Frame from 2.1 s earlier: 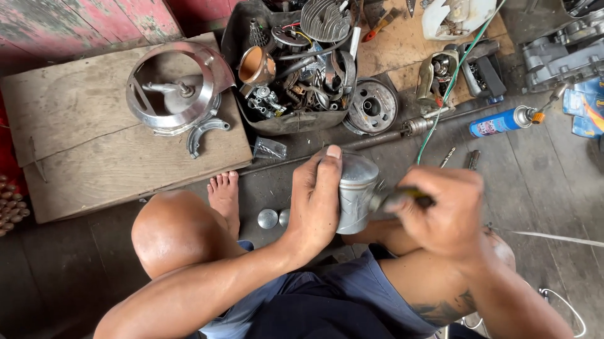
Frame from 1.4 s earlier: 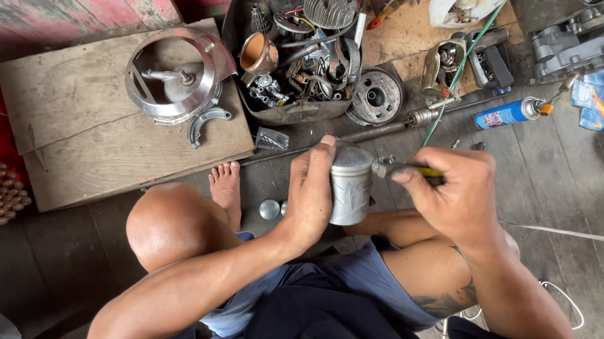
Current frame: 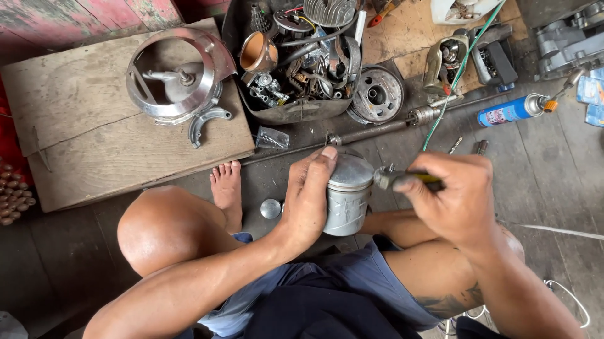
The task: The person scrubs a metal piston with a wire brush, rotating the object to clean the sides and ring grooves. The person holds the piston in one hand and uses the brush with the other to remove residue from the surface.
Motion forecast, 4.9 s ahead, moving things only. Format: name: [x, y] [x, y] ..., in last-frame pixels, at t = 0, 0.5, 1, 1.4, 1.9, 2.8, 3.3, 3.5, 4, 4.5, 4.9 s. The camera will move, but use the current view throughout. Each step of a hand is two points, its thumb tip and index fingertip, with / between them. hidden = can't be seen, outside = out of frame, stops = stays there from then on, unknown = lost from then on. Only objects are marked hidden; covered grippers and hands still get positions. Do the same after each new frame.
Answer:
silver metal piston: [344, 193] [347, 192] [346, 198] [351, 196] [349, 198] [347, 189] [348, 196] [347, 196] [349, 200] stops
yellow-handled wire brush: [419, 180] [419, 177] [439, 164] [413, 188] [410, 194] [428, 179] [413, 186] [418, 181] [416, 186] [415, 191] [418, 194]
left hand: [333, 148]/[346, 181] [335, 151]/[364, 185] [327, 146]/[376, 180] [335, 148]/[372, 173] [333, 152]/[369, 175] [332, 130]/[367, 172] [352, 149]/[366, 170] [351, 153]/[355, 172] [353, 154]/[364, 178] [354, 161]/[367, 181] [355, 159]/[371, 177]
right hand: [393, 181]/[414, 192] [393, 174]/[411, 190] [426, 166]/[430, 180] [392, 193]/[396, 197] [382, 200]/[402, 200] [410, 182]/[419, 190] [387, 188]/[409, 197] [392, 186]/[422, 197] [392, 190]/[421, 202] [388, 198]/[420, 208] [389, 198]/[417, 206]

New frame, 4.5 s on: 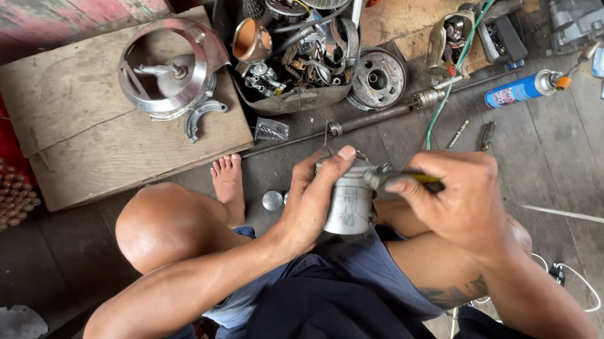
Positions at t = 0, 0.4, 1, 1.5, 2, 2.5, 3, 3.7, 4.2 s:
yellow-handled wire brush: [413, 180] [416, 183] [415, 180] [429, 173] [404, 191] [410, 180] [415, 181] [408, 198] [409, 189]
left hand: [348, 150]/[363, 171] [349, 148]/[367, 166] [330, 151]/[356, 160] [319, 140]/[354, 147] [343, 147]/[366, 170] [333, 144]/[361, 168] [337, 145]/[359, 170] [351, 151]/[359, 160] [345, 151]/[354, 161]
right hand: [384, 189]/[419, 197] [386, 189]/[416, 195] [395, 187]/[409, 189] [418, 170]/[422, 184] [376, 200]/[402, 197] [388, 187]/[409, 190] [391, 186]/[416, 194] [373, 208]/[409, 214] [379, 194]/[412, 205]

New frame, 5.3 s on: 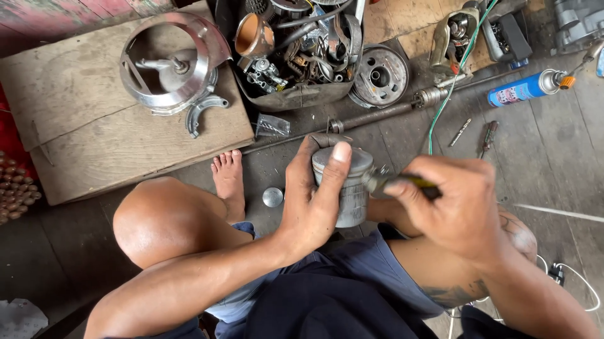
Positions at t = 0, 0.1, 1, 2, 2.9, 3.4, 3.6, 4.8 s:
silver metal piston: [341, 186] [343, 186] [331, 184] [349, 174] [355, 194] [349, 190] [353, 196] [353, 202]
yellow-handled wire brush: [410, 184] [402, 193] [418, 189] [456, 169] [441, 178] [433, 171] [434, 180] [420, 189]
left hand: [342, 147]/[350, 152] [348, 152]/[352, 148] [324, 161]/[335, 136] [332, 122]/[371, 153] [346, 146]/[382, 183] [342, 142]/[375, 173] [350, 152]/[374, 180] [363, 162]/[378, 177]
right hand: [385, 190]/[412, 197] [375, 200]/[405, 203] [401, 188]/[416, 203] [438, 168]/[449, 183] [421, 184]/[435, 188] [405, 174]/[436, 184] [410, 183]/[428, 194] [394, 198]/[424, 200]

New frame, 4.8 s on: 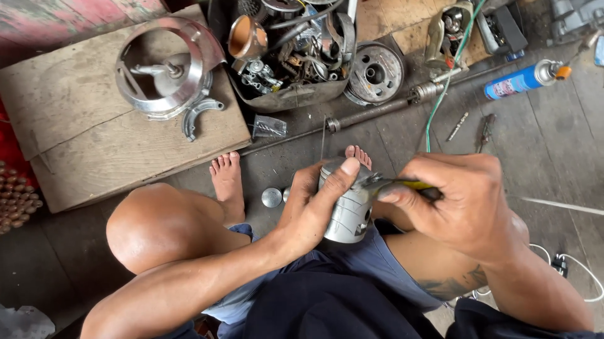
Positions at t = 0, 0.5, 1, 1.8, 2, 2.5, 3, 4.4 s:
yellow-handled wire brush: [411, 186] [428, 182] [418, 183] [423, 178] [420, 189] [414, 192] [411, 183] [422, 177]
left hand: [353, 162]/[370, 176] [348, 154]/[369, 172] [342, 152]/[364, 179] [345, 151]/[369, 171] [353, 159]/[368, 168] [354, 162]/[365, 173] [332, 144]/[361, 176] [324, 152]/[340, 187]
right hand: [384, 196]/[416, 198] [404, 187]/[430, 191] [388, 192]/[418, 190] [388, 184]/[431, 192] [384, 190]/[437, 202] [391, 201]/[414, 199] [379, 188]/[413, 187] [402, 181]/[430, 189]

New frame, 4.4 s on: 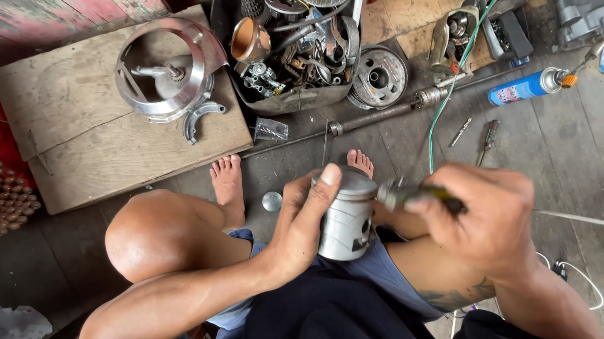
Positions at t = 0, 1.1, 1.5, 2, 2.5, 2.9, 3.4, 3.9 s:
yellow-handled wire brush: [430, 196] [418, 191] [431, 176] [419, 184] [415, 191] [410, 194] [414, 202] [422, 189]
left hand: [331, 169]/[346, 204] [325, 155]/[373, 181] [328, 151]/[369, 193] [323, 154]/[373, 192] [322, 159]/[373, 196] [333, 170]/[335, 209] [345, 174]/[353, 197] [335, 166]/[342, 193]
right hand: [410, 201]/[438, 207] [395, 196]/[414, 199] [400, 175]/[441, 193] [389, 189]/[436, 200] [387, 200]/[400, 202] [378, 206]/[412, 207] [378, 208]/[419, 212] [387, 193]/[433, 206]

